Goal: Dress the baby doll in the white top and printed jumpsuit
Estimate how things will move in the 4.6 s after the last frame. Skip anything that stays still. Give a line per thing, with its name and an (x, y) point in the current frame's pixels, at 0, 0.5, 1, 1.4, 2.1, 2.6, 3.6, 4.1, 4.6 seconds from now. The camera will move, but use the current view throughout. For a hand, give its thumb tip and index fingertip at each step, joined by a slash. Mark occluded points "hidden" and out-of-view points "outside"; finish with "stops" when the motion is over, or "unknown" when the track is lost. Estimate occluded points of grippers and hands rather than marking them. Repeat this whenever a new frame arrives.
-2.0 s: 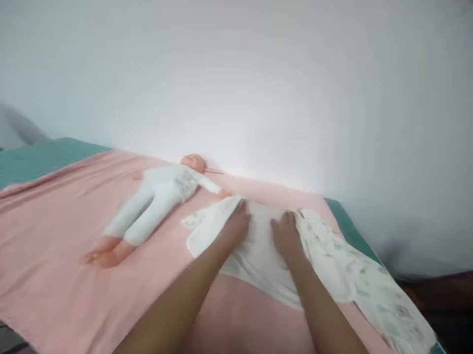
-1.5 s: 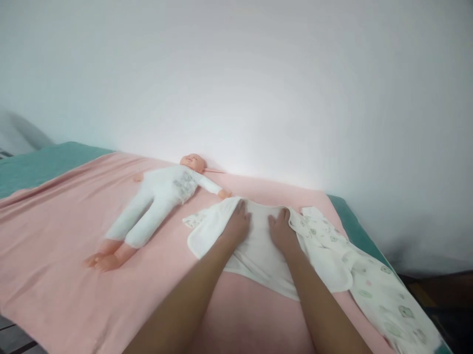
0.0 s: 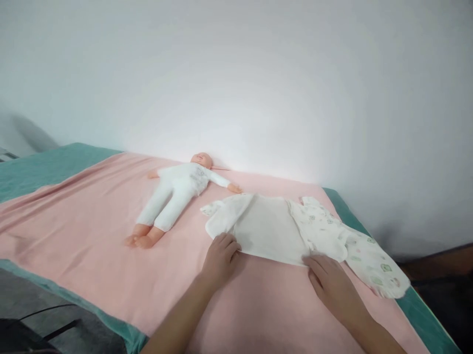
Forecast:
baby doll: (183, 182) (183, 182) (183, 182) (183, 182) (183, 182) (183, 182) (187, 182) (168, 190) (202, 187)
white baby top: (270, 229) (264, 228) (264, 235) (266, 230) (263, 230) (264, 221) (266, 226) stops
left hand: (233, 250)/(241, 251) (234, 246)/(241, 245) (259, 217)/(259, 207) (255, 201)/(256, 193) (256, 204)/(251, 194) (258, 224)/(251, 211) unknown
right hand: (311, 268)/(301, 260) (271, 228)/(270, 218) (265, 208)/(277, 202) (275, 202)/(282, 196) (271, 205)/(280, 198) (269, 228)/(275, 217) (205, 162)/(215, 163) (169, 156)/(182, 160) (201, 148)/(213, 149)

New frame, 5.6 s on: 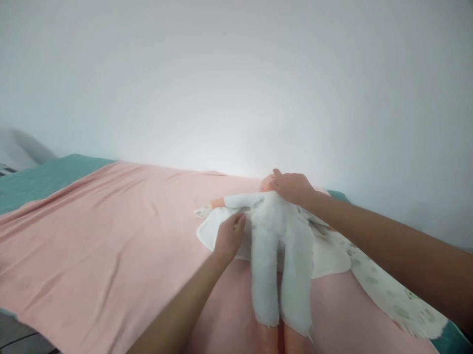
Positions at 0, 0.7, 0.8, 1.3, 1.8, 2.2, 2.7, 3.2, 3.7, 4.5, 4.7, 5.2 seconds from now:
baby doll: (279, 222) (281, 233) (283, 234) (289, 232) (285, 228) (287, 226) (270, 223) (270, 229) (267, 225) (268, 228) (267, 228) (269, 232)
white baby top: (266, 236) (243, 235) (243, 235) (244, 236) (242, 236) (237, 233) (231, 211) (249, 207) (251, 212) (249, 212) (249, 212) (249, 219)
left hand: (244, 215)/(246, 214) (228, 209)/(228, 212) (223, 208)/(225, 212) (223, 209)/(225, 211) (227, 208)/(224, 207) (227, 204)/(228, 206) (258, 185)/(256, 192) (253, 214)/(257, 212) (223, 198)/(227, 198) (238, 238)/(237, 223) (236, 230)/(240, 223) (229, 248)/(232, 235)
right hand: (270, 183)/(274, 178) (234, 201)/(243, 197) (235, 200)/(245, 197) (239, 208)/(249, 203) (295, 194)/(292, 194) (310, 207)/(313, 207) (289, 206)/(286, 199) (284, 208)/(283, 199) (277, 199)/(277, 194) (279, 201)/(280, 196) stops

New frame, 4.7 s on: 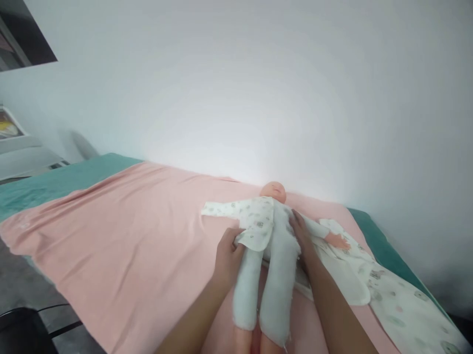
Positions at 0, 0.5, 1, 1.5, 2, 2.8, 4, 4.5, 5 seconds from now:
baby doll: (275, 241) (276, 246) (276, 248) (276, 248) (276, 248) (276, 248) (266, 255) (264, 252) (265, 251)
white baby top: (258, 222) (257, 230) (258, 231) (261, 233) (262, 234) (260, 232) (328, 266) (314, 247) (299, 224)
left hand: (243, 239)/(248, 232) (234, 255)/(238, 243) (240, 258)/(246, 258) (228, 260)/(228, 270) (247, 269)/(242, 244) (245, 265)/(240, 244) (315, 225)/(322, 221) (312, 232)/(315, 226) unknown
right hand: (290, 215)/(292, 209) (291, 216)/(292, 209) (292, 216)/(293, 209) (322, 237)/(318, 232) (334, 256)/(333, 250) (322, 249)/(320, 245) (343, 246)/(353, 259) unknown

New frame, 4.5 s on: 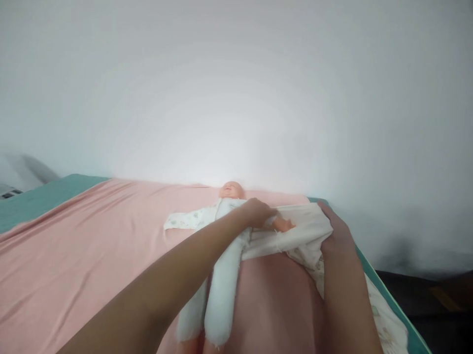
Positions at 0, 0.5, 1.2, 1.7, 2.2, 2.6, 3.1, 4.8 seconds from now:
white baby top: (260, 239) (240, 220) (227, 230) (219, 233) (218, 234) (224, 234) (222, 236) (232, 221)

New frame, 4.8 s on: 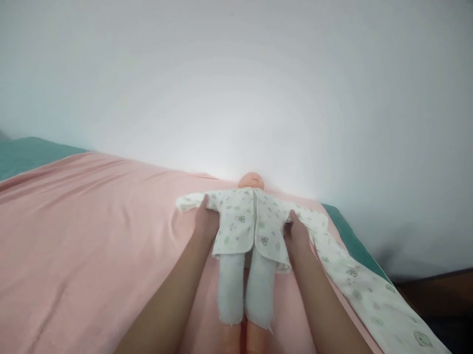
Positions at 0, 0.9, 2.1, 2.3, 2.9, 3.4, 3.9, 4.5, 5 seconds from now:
printed baby pants: (367, 295) (367, 295) (367, 295) (367, 295) (367, 295) (367, 295) (372, 299) (404, 273) (323, 288)
right hand: (291, 210)/(289, 211) (307, 219)/(324, 209) (266, 256)/(256, 250) (266, 256)/(257, 249) (289, 245)/(285, 244) (329, 250)/(327, 255) outside outside unknown

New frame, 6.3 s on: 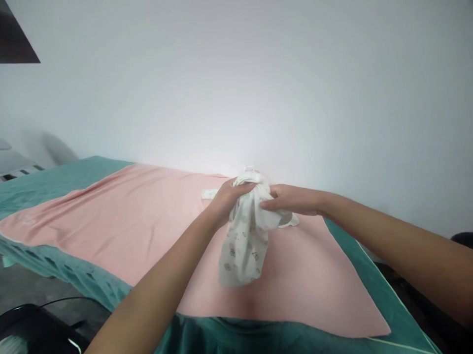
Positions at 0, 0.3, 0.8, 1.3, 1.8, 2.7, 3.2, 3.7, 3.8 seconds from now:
printed baby pants: (248, 226) (258, 226) (254, 231) (249, 240) (258, 267) (257, 246) (254, 237) stops
left hand: (257, 184)/(261, 179) (262, 205)/(266, 197) (254, 210)/(258, 205) (254, 214)/(253, 217) (263, 254)/(260, 253) (266, 213)/(271, 212) (259, 205)/(260, 204) (249, 202)/(247, 202) (248, 202)/(246, 203)
right hand: (262, 201)/(255, 202) (268, 173)/(263, 177) (258, 187)/(252, 193) (255, 220)/(255, 216) (264, 260)/(263, 254) (276, 233)/(271, 227) (274, 212)/(274, 211) (262, 209)/(261, 203) (256, 208)/(255, 205)

